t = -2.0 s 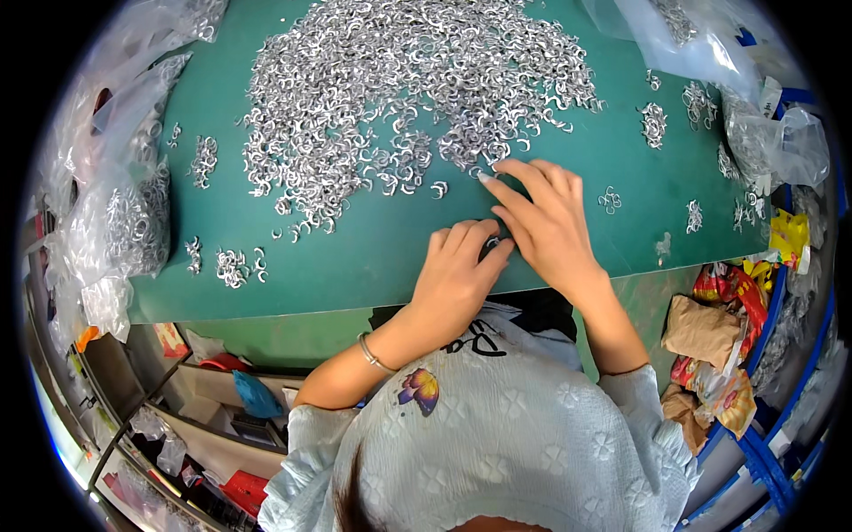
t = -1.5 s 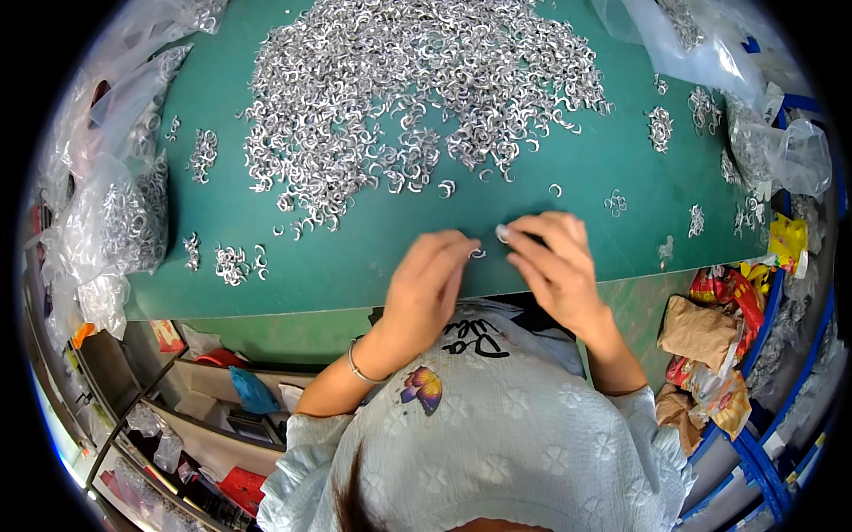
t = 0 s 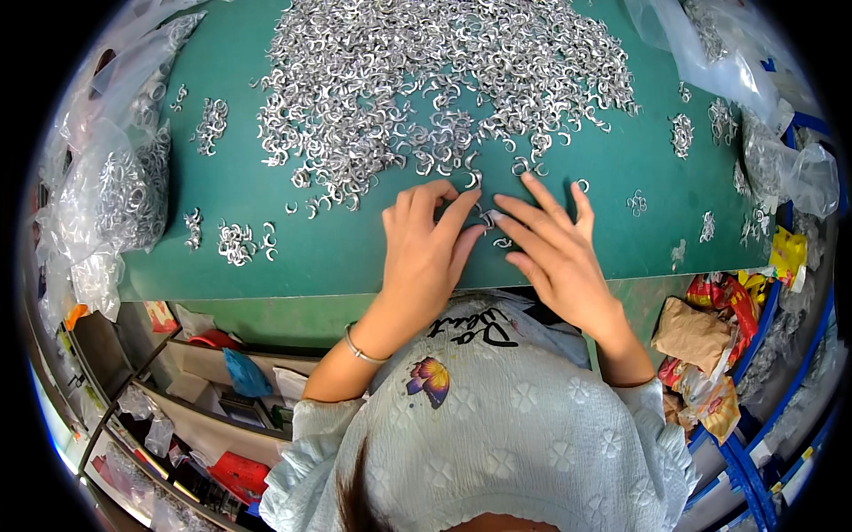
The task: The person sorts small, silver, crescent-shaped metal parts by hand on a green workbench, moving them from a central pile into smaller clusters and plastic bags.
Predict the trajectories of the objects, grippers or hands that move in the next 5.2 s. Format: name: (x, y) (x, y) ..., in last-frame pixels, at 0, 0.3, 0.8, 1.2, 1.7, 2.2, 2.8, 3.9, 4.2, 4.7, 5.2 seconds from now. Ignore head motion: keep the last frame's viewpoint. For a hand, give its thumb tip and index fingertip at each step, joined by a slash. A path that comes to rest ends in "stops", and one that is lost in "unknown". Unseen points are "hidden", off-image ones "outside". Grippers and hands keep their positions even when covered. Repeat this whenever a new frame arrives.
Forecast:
silver crescent part: (583, 185) (583, 185) (583, 185) (583, 185) (583, 185) (583, 185) (583, 185) (583, 185) (583, 185) (583, 185) (547, 231)
silver crescent part: hidden hidden hidden hidden (498, 240) (515, 245) (527, 258) (660, 217) hidden hidden hidden
left hand: (470, 230)/(474, 198) (442, 223)/(439, 190) (446, 237)/(450, 211) (478, 260)/(484, 238) (486, 252)/(493, 232) (500, 250)/(512, 239) (513, 261)/(525, 258) (508, 248)/(528, 225) (518, 240)/(540, 223) (517, 251)/(534, 217) (513, 251)/(530, 222)
right hand: (515, 251)/(505, 213) (514, 227)/(510, 195) (506, 262)/(499, 237) (524, 258)/(526, 230) (525, 258)/(533, 228) (522, 268)/(532, 236) (524, 268)/(533, 250) (664, 225)/(672, 220) (656, 223)/(665, 218) (575, 204)/(584, 181) (554, 246)/(560, 220)

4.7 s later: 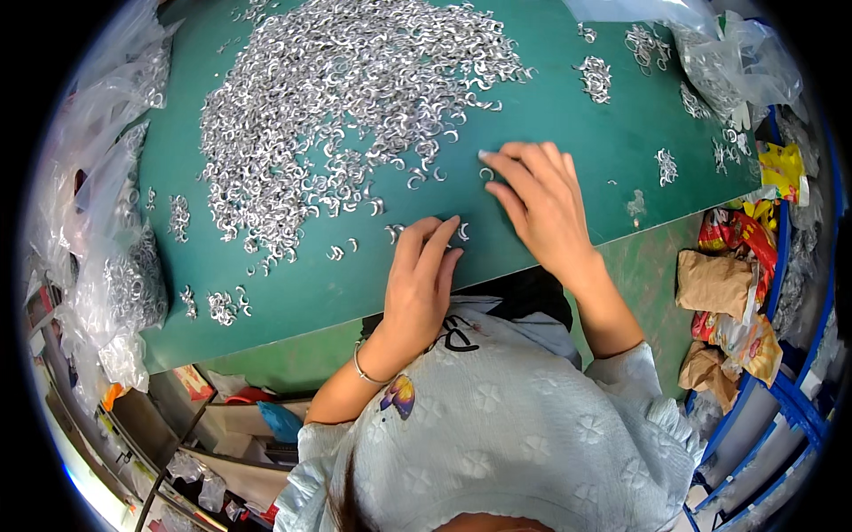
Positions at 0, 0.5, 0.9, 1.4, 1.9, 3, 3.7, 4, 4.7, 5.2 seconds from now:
silver crescent part: (486, 173) (469, 229) (463, 235) (463, 235) (513, 234) hidden hidden hidden hidden hidden
silver crescent part: (353, 245) (353, 245) (353, 245) (353, 245) (353, 245) (353, 245) (353, 245) (353, 245) (341, 260) (392, 244)
pair of silver crescent parts: (394, 233) (394, 233) (394, 233) (394, 233) (394, 233) (394, 233) (394, 233) (394, 233) (385, 249) hidden
left hand: (453, 256)/(453, 219) (449, 257)/(450, 225) (424, 264)/(422, 237) (430, 273)/(430, 249) (405, 270)/(410, 256) (401, 266)/(406, 252) (380, 264)/(369, 236) (356, 266)/(340, 242) (358, 269)/(339, 242) (361, 264)/(358, 253)
right hand: (495, 193)/(492, 168) (488, 240)/(481, 214) (500, 224)/(498, 213) (471, 258)/(460, 228) (517, 242)/(520, 231) (634, 186)/(640, 174) (484, 209)/(474, 188) (430, 242)/(411, 218) (401, 255)/(387, 236) (566, 124)/(571, 122)

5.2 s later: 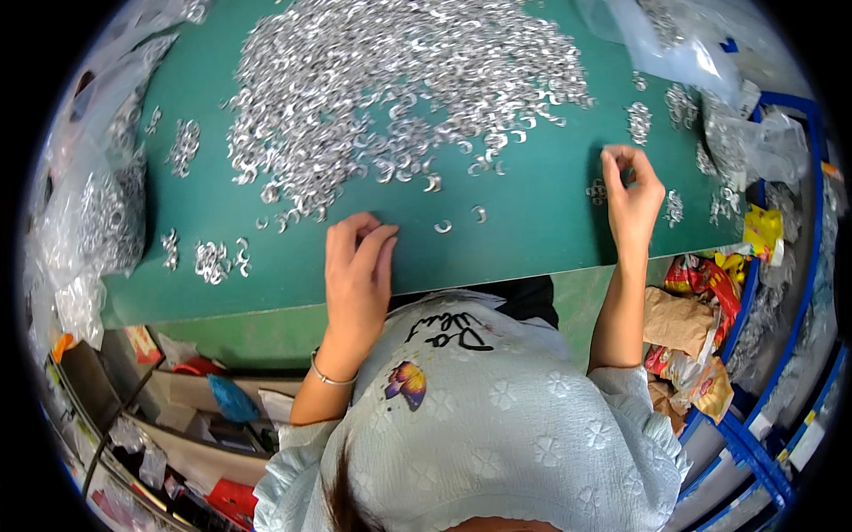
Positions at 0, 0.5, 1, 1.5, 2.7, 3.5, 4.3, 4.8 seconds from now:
pair of silver crescent parts: hidden (374, 236) (370, 230) (263, 264) hidden hidden hidden hidden
left hand: (387, 241)/(390, 228) (380, 245)/(376, 218) (379, 242)/(367, 213) (282, 266)/(261, 255) (233, 174)/(189, 158) (325, 191)/(324, 164) (439, 231)/(433, 208) (432, 238)/(431, 213)
right hand: (606, 156)/(610, 154) (506, 219)/(505, 187) (430, 262)/(425, 250) (482, 234)/(483, 224) (513, 198)/(511, 190) (535, 198)/(541, 186) (523, 191)/(533, 173) (499, 210)/(498, 188)

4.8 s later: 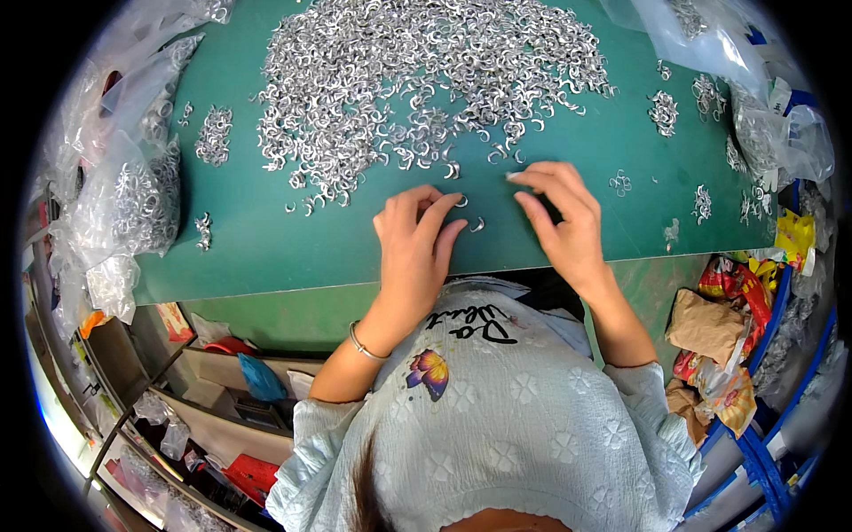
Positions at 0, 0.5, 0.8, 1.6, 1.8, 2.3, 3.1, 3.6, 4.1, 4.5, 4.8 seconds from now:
silver crescent part: hidden hidden hidden hidden hidden (447, 167) (517, 174) (658, 111) hidden hidden hidden
left hand: (454, 225)/(453, 200) (431, 245)/(435, 228) (334, 227)/(328, 212) (332, 203)/(326, 187) (426, 194)/(433, 160) (446, 174)/(452, 159) (504, 188)/(517, 163) (491, 210)/(494, 181) (495, 205)/(497, 162) (498, 203)/(512, 167) (478, 211)/(480, 178)
right hand: (520, 198)/(518, 176) (514, 217)/(508, 177) (490, 197)/(482, 159) (470, 191)/(471, 173) (486, 183)/(490, 175) (494, 177)/(498, 165) (518, 176)/(512, 163) (659, 115)/(667, 109) (603, 145)/(603, 143) (597, 145)/(600, 115) (534, 204)/(531, 161)

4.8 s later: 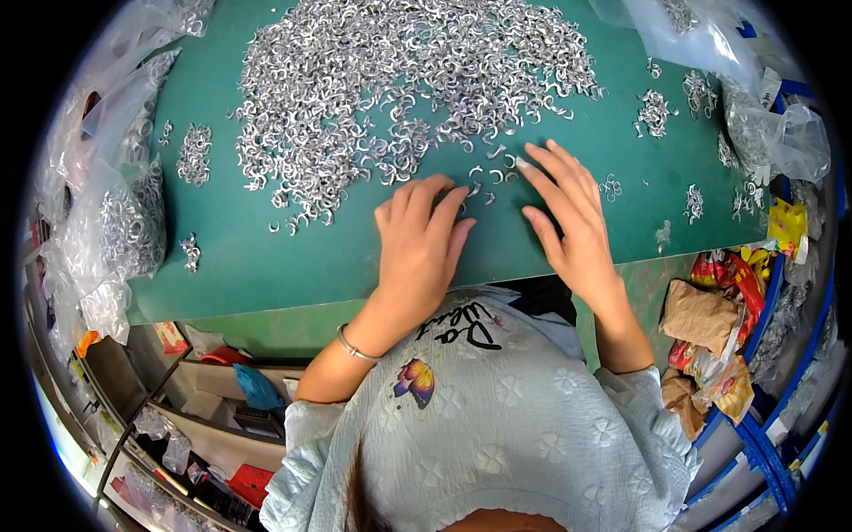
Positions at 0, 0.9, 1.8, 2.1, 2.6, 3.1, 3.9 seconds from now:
left hand: (463, 224)/(464, 190) (477, 217)/(497, 181) (440, 240)/(443, 213) (458, 241)/(463, 209) (468, 278)/(476, 250) (203, 250)/(196, 244) (438, 252)/(437, 218)
right hand: (521, 214)/(517, 171) (628, 127)/(637, 116) (510, 214)/(513, 201) (540, 218)/(547, 202) (472, 284)/(477, 265) (526, 211)/(520, 183) (492, 257)/(491, 227)

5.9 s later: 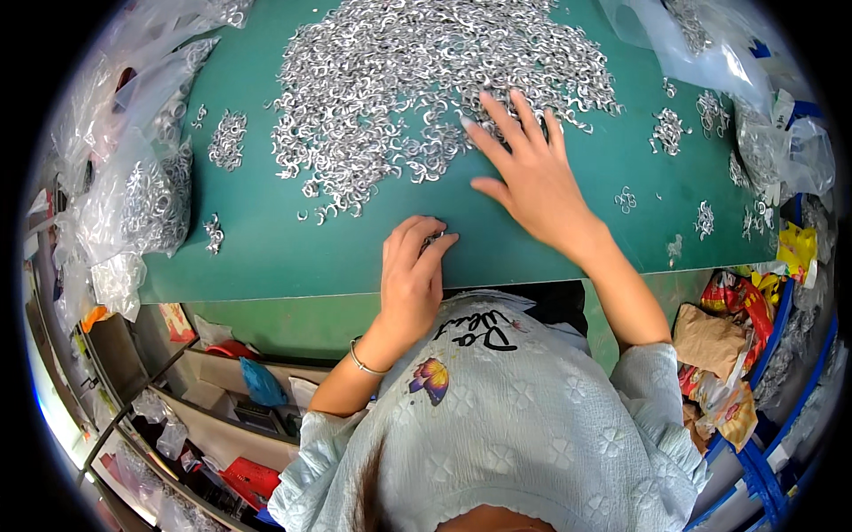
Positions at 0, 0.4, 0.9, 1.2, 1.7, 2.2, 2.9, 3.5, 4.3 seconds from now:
left hand: (436, 258)/(448, 236) (422, 225)/(434, 189) (436, 247)/(453, 214) (440, 245)/(448, 217) (464, 257)/(466, 235) (437, 219)/(444, 203) (456, 251)/(462, 241) (466, 263)/(467, 243) (434, 265)/(439, 247)
right hand: (481, 182)/(475, 128) (475, 256)/(460, 190) (506, 234)/(489, 176) (513, 246)/(491, 201) (519, 267)/(504, 229) (520, 256)/(514, 224) (515, 271)/(507, 242) (494, 242)/(496, 228) (480, 274)/(491, 254)

